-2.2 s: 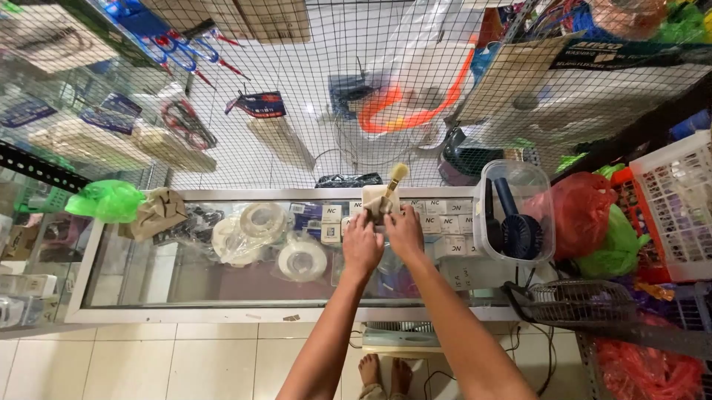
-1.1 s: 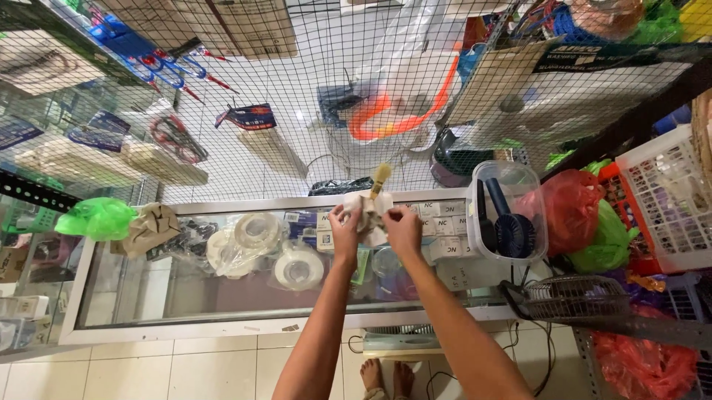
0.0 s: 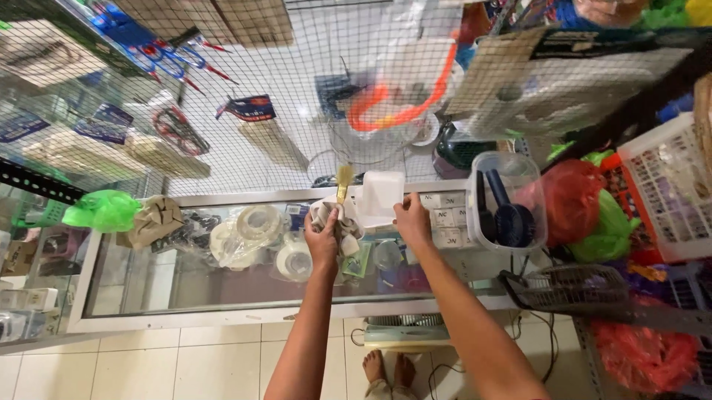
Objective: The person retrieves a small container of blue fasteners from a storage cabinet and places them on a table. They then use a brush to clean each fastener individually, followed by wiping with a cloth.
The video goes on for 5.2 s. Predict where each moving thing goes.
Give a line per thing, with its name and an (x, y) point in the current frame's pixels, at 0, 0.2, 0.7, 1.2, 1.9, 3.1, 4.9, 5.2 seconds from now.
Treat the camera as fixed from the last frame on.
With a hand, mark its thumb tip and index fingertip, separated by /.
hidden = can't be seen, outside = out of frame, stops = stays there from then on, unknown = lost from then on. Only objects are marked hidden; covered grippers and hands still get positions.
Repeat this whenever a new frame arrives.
wooden paintbrush with red tip: (342, 191) (359, 189) (469, 217) outside outside outside outside outside
beige cloth: (336, 221) (351, 222) (434, 245) outside outside outside outside outside
white square plastic tub: (337, 223) (351, 224) (433, 249) outside outside outside outside outside
white square plastic tub: (383, 193) (401, 199) (485, 250) outside outside outside stops
left hand: (339, 208)/(320, 205) (360, 202)/(333, 199) (451, 237)/(421, 214) outside/(570, 385) outside outside unknown
right hand: (398, 208)/(400, 208) (416, 216)/(418, 216) (501, 271)/(516, 261) outside outside outside outside outside

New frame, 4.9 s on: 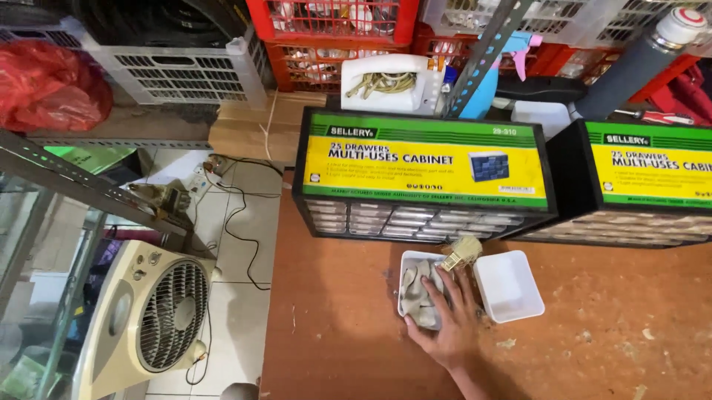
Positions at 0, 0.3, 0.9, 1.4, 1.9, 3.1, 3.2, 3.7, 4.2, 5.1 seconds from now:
small clear plastic drawer: (425, 211) (425, 211) (425, 211) (418, 216) (416, 230) (414, 257) (417, 261) (415, 256) (375, 283) (364, 303)
bunch of small blue fasteners: hidden hidden hidden hidden (416, 229) (412, 258) (416, 261) (414, 256) (375, 281) (363, 317)
right hand: (408, 316)/(423, 280) (417, 306)/(432, 281) (416, 306)/(430, 282) (416, 306)/(431, 286) (419, 311)/(429, 288) (417, 309)/(430, 291) (417, 309)/(430, 291) (417, 309)/(430, 291) (417, 309)/(430, 292) (409, 290)/(438, 268)

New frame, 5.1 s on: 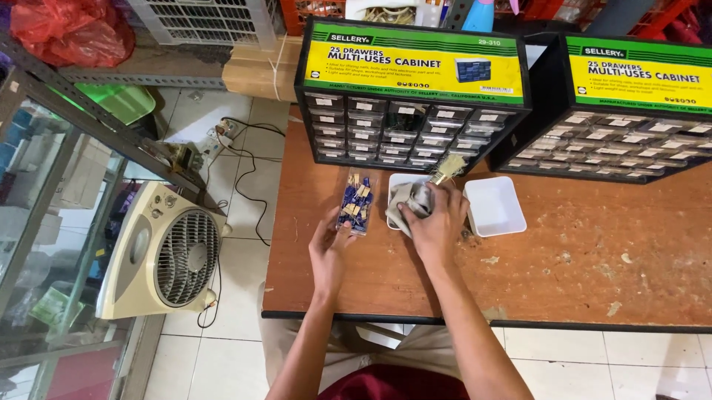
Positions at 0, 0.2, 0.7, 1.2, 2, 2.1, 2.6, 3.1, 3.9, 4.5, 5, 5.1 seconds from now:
wooden paintbrush with red tip: (441, 177) (435, 175) (450, 184) (452, 193) (557, 194) (609, 195) (552, 195) (544, 190) (541, 183) stops
beige cloth: (409, 203) (406, 204) (419, 206) (418, 208) (513, 212) (556, 208) (513, 207) (509, 211) (534, 220) stops
white square plastic tub: (409, 201) (403, 202) (398, 207) (408, 211) (499, 216) (544, 207) (506, 207) (501, 213) (529, 225) stops
white square plastic tub: (495, 207) (495, 207) (495, 207) (495, 207) (495, 207) (495, 209) (458, 206) (423, 206) (412, 204) (415, 200) (412, 205) (410, 218)
small clear plastic drawer: (356, 202) (356, 204) (353, 205) (353, 204) (353, 206) (353, 207) (354, 207) (350, 207) (351, 207) (336, 207) stops
left hand: (350, 221)/(342, 206) (349, 224)/(340, 208) (345, 225)/(336, 209) (345, 227)/(335, 210) (344, 230)/(335, 212) (345, 232)/(338, 215) (345, 231)/(336, 215) (342, 231)/(331, 214) (343, 233)/(334, 216) (330, 235)/(319, 220) (323, 236)/(312, 221) (324, 236)/(313, 222)
right hand: (401, 209)/(428, 186) (404, 207)/(428, 188) (431, 194)/(434, 186) (420, 206)/(434, 202) (521, 222)/(532, 209) (563, 220)/(570, 203) (517, 218)/(532, 201) (518, 224)/(536, 198) (414, 236)/(420, 224) (408, 238)/(451, 177) (401, 235)/(418, 180) (398, 236)/(415, 185)

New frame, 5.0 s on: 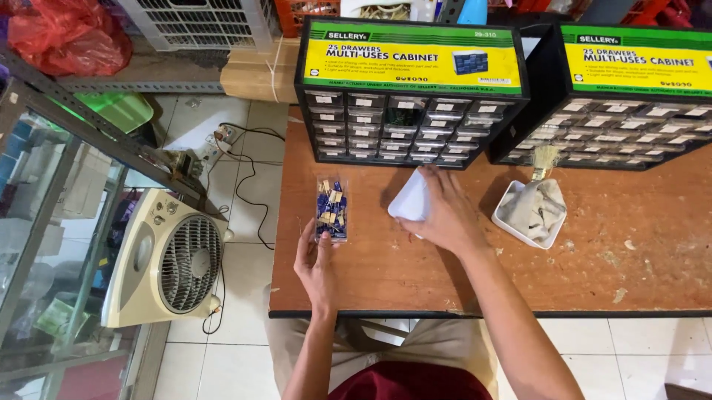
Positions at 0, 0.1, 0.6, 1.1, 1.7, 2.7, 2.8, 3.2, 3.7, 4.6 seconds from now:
small clear plastic drawer: (332, 209) (333, 208) (320, 211) (328, 210) (385, 193) (403, 200) (396, 194) (359, 192) (357, 195) (345, 199)
bunch of small blue fasteners: (332, 210) (332, 210) (319, 212) (328, 212) (384, 194) (411, 210) (409, 212) (409, 212) (403, 209) (410, 197)
left hand: (325, 234)/(313, 220) (326, 234)/(315, 220) (314, 237)/(302, 223) (319, 239)/(308, 224) (374, 219)/(367, 200) (398, 231)/(385, 213) (394, 228)/(374, 211) (355, 220)/(336, 211) (354, 221)/(335, 216) (358, 229)/(326, 206)
right hand: (402, 230)/(417, 175) (399, 232)/(415, 181) (408, 228)/(442, 174) (413, 255)/(434, 208) (432, 191)/(429, 173) (428, 194)/(439, 169) (428, 198)/(436, 170) (421, 209)/(427, 186) (389, 246)/(416, 183) (551, 187)/(572, 182)

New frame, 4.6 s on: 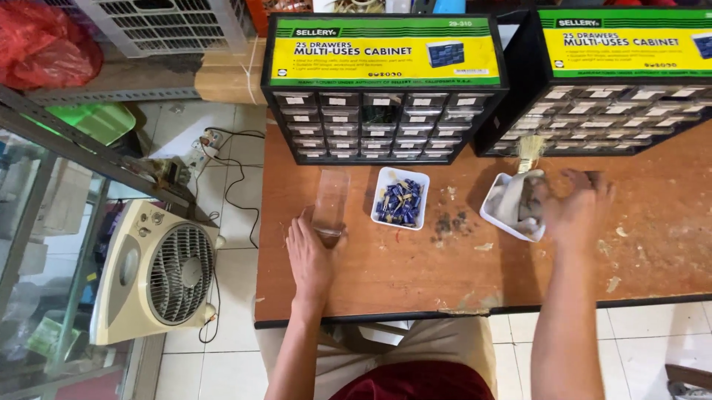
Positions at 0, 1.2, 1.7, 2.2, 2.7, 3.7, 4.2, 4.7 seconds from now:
wooden paintbrush with red tip: (525, 166) (436, 187) (414, 178) (394, 197) (375, 204) (369, 218) (418, 218) (411, 223)
small clear plastic drawer: (330, 201) (363, 159) (369, 162) (370, 169) (362, 175) (355, 176) (260, 173) (326, 181)
left hand: (345, 231)/(311, 210) (368, 197)/(346, 170) (371, 196)/(352, 167) (368, 199)/(350, 172) (358, 198)/(340, 173) (340, 189)/(351, 179) (270, 194)/(237, 167) (336, 196)/(315, 157)
right hand: (540, 176)/(561, 171) (441, 208)/(437, 193) (417, 190)/(419, 192) (399, 205)/(397, 208) (386, 223)/(385, 221) (389, 224)/(385, 225) (431, 238)/(426, 234) (426, 238)/(425, 235)

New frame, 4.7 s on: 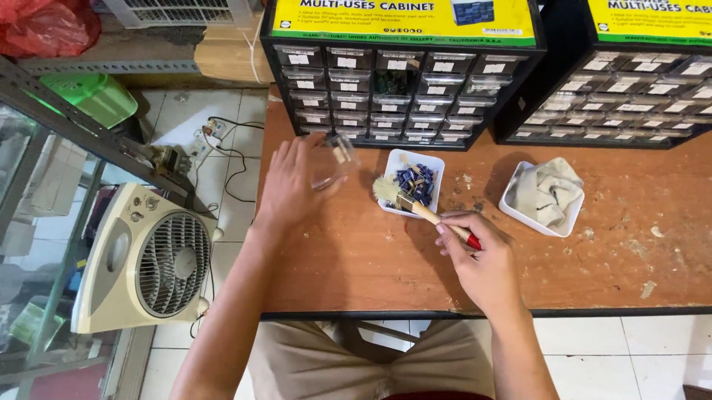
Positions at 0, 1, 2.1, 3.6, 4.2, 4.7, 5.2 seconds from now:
wooden paintbrush with red tip: (425, 212) (413, 210) (477, 195) (519, 184) (518, 172) (509, 11) (473, 10)
small clear plastic drawer: (332, 162) (332, 177) (339, 168) (345, 171) stops
left hand: (341, 181)/(320, 134) (317, 192)/(325, 171) (342, 194)/(303, 152) (391, 227)/(381, 227) (396, 215)/(392, 202) (427, 72)/(425, 69) (394, 26)/(394, 21)
right hand: (442, 228)/(441, 225) (436, 229)/(436, 220) (480, 212)/(478, 210) (530, 202)/(529, 188) (513, 187)/(516, 171) (530, 52)/(528, 19) (497, 89)/(493, 84)

